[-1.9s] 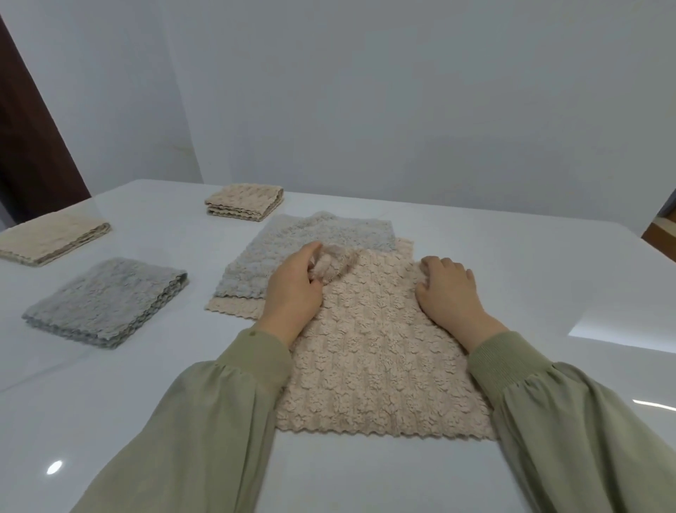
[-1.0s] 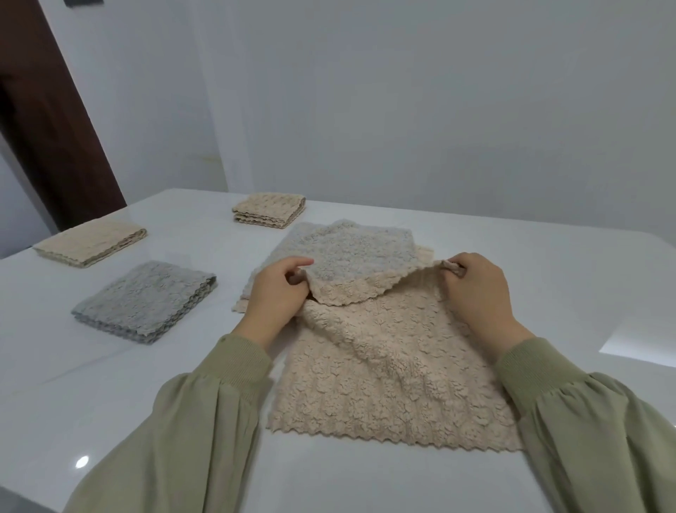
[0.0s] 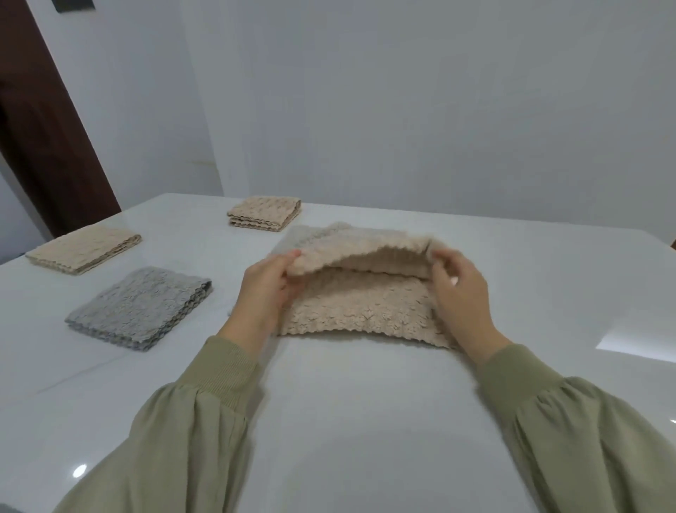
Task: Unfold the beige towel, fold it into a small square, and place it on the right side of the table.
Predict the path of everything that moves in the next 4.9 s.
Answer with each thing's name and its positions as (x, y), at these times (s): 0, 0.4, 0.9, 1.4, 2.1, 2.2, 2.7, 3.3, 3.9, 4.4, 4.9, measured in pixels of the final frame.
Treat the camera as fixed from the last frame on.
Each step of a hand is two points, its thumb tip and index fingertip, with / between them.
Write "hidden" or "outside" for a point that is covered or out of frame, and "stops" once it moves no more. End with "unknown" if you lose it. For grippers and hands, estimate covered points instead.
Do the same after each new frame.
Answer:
beige textured towel: (361, 280) (367, 292) (366, 297) (362, 294) (365, 275) (363, 292) stops
left hand: (296, 255)/(302, 251) (278, 277)/(290, 269) (333, 333)/(342, 298) (290, 290)/(299, 279) (270, 284)/(295, 276) (263, 291)/(290, 293) (285, 300)/(273, 308) (291, 301)/(289, 286) (280, 286)/(283, 287) (276, 300)/(279, 291) (273, 308)/(281, 297)
right hand: (435, 260)/(426, 247) (467, 266)/(463, 292) (399, 342)/(403, 308) (439, 329)/(426, 291) (447, 284)/(432, 268) (457, 299)/(439, 285) (445, 291)/(459, 316) (453, 299)/(441, 287) (454, 282)/(452, 264) (475, 285)/(465, 271) (477, 293)/(459, 281)

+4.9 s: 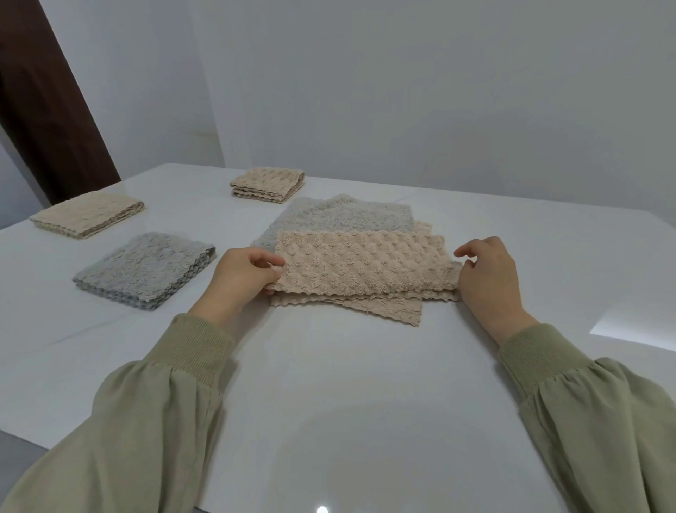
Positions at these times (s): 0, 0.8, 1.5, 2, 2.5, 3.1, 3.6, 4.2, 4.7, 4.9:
beige textured towel: (365, 264) (365, 265) (360, 269) (378, 268) (367, 269) (367, 269) (372, 263) (375, 260) (366, 239) (368, 245)
left hand: (277, 274)/(284, 263) (331, 261)/(328, 241) (343, 261)/(328, 235) (366, 244)/(363, 224) (328, 252)/(311, 233) (387, 275)/(374, 241) (385, 270)/(359, 232) (373, 239)/(365, 242) (349, 212)/(327, 235) (350, 191)/(353, 197)
right hand: (478, 264)/(460, 253) (408, 282)/(402, 265) (361, 254)/(364, 234) (403, 237)/(404, 222) (415, 251)/(422, 243) (428, 248)/(437, 247) (420, 225)/(421, 208) (387, 222)/(386, 210) (413, 216)/(413, 224) (412, 175)/(395, 180)

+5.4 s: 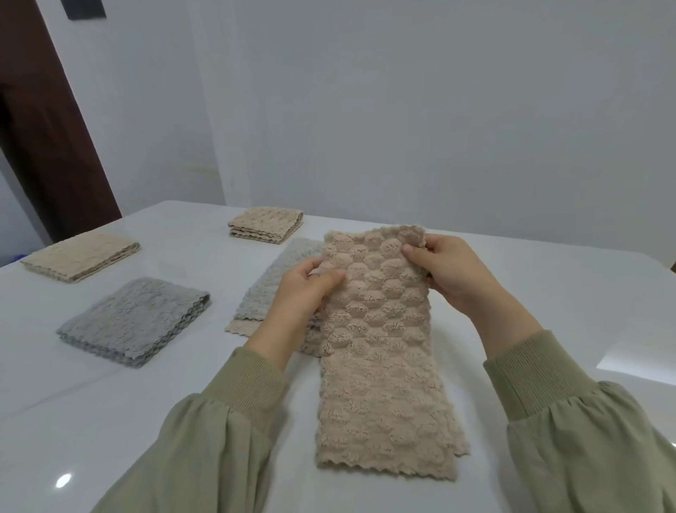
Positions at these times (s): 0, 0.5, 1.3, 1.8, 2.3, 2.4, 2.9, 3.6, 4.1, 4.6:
beige textured towel: (380, 349) (375, 352) (375, 338) (375, 330) (375, 342) (377, 337) (380, 348) (373, 350) (377, 356) (378, 357)
left hand: (348, 269)/(337, 260) (313, 261)/(314, 267) (432, 471)/(415, 419) (429, 402)/(418, 403) (434, 417)/(426, 421) (412, 379)/(413, 382) (359, 308)/(354, 292) (350, 321)/(340, 293) (321, 278)/(313, 276) (331, 285)/(320, 296)
right hand: (400, 249)/(392, 250) (387, 288)/(394, 283) (413, 335)/(435, 358) (416, 329)/(432, 343) (413, 340)/(433, 355) (416, 337)/(433, 353) (409, 294)/(414, 315) (384, 318)/(386, 297) (389, 277)/(394, 282) (388, 287)/(394, 287)

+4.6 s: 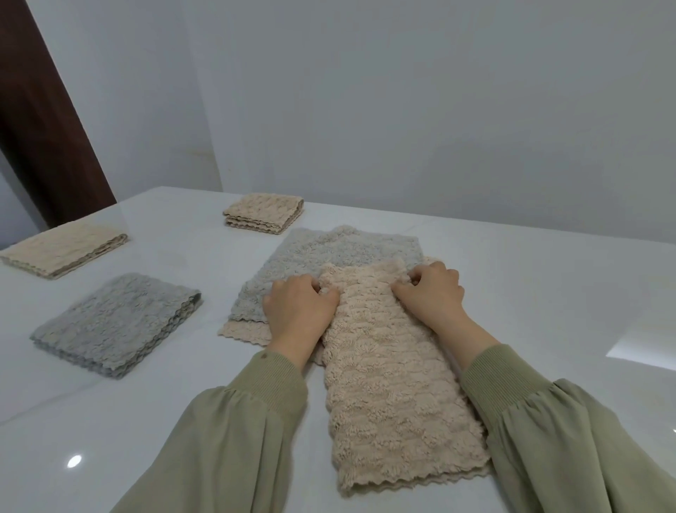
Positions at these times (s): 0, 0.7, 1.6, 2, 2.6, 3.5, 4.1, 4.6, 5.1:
beige textured towel: (386, 362) (393, 359) (406, 396) (403, 406) (396, 410) (386, 411) (380, 399) (390, 402) (398, 399)
left hand: (334, 283)/(322, 295) (349, 298)/(349, 300) (357, 407)/(348, 404) (355, 449)/(355, 445) (348, 454)/(351, 447) (353, 435)/(352, 439) (339, 342)/(340, 334) (378, 367)/(378, 331) (378, 390)/(370, 333)
right hand: (397, 284)/(404, 284) (421, 297)/(410, 280) (459, 375)/(461, 360) (477, 404)/(461, 389) (448, 464)/(434, 432) (365, 380)/(370, 330) (364, 383)/(371, 325) (398, 362)/(400, 323) (419, 338)/(413, 324)

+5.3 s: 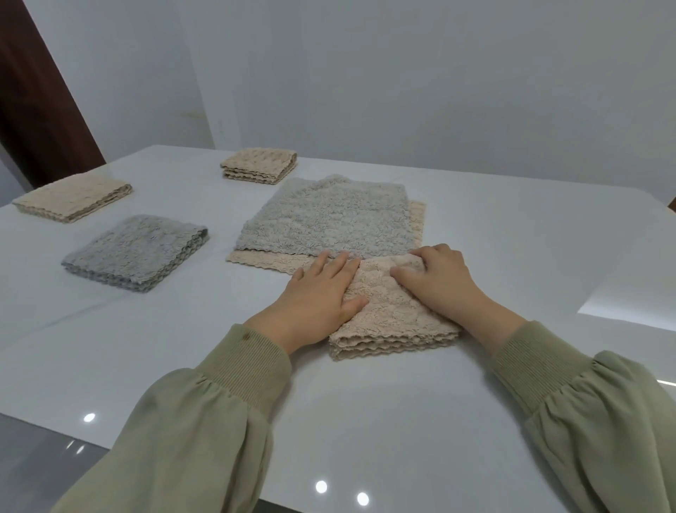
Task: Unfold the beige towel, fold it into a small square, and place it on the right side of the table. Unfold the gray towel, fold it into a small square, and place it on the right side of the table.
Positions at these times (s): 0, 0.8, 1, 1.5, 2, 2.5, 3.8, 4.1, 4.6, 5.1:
beige textured towel: (387, 303) (391, 273) (390, 268) (387, 219) (465, 214) (479, 208) (476, 187) stops
left hand: (365, 295)/(358, 253) (378, 275)/(329, 224) (366, 264)/(370, 261) (360, 224)/(337, 195) (379, 225)/(377, 192) (400, 245)/(387, 220) (396, 243)/(386, 221) stops
right hand: (391, 268)/(409, 252) (414, 249)/(411, 222) (413, 234)/(398, 235) (407, 225)/(400, 217) (488, 218)/(490, 208) (451, 254)/(453, 250) (455, 211)/(465, 213) (469, 195)/(472, 210) (450, 207)/(465, 190) (457, 199)/(459, 199)

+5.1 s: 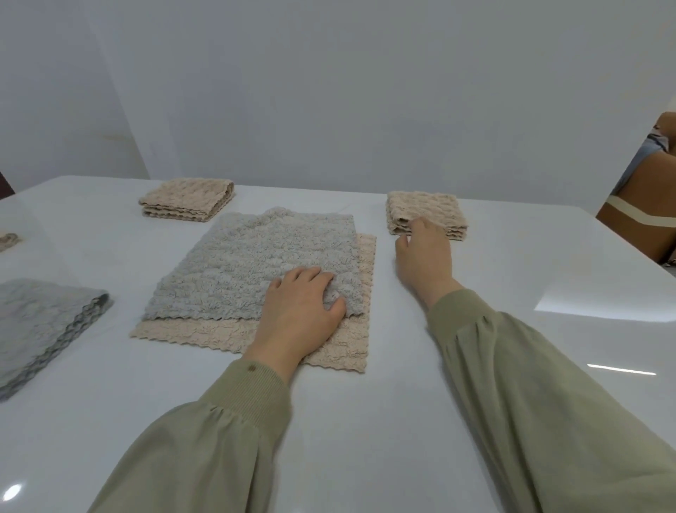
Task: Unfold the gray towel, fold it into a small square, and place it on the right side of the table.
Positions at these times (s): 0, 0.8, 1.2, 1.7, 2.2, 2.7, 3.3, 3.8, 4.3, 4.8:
gray textured towel: (269, 260) (266, 263) (266, 266) (267, 258) (295, 318) (298, 310) (295, 311) (309, 345) (306, 359) (315, 345)
left hand: (342, 291)/(332, 266) (280, 316)/(272, 290) (228, 309)/(226, 294) (167, 287)/(177, 288) (156, 279)/(180, 284) (222, 311)/(205, 288) (216, 315)/(226, 298) (273, 346)/(261, 348) (290, 374)/(288, 389) (202, 274)/(208, 273)
right hand: (408, 234)/(410, 231) (336, 309)/(337, 290) (331, 308)/(341, 289) (353, 273)/(355, 281) (407, 237)/(413, 271) (367, 294)/(393, 286) (386, 269)/(361, 249) (352, 315)/(359, 317) (349, 312)/(361, 326) (373, 266)/(387, 264)

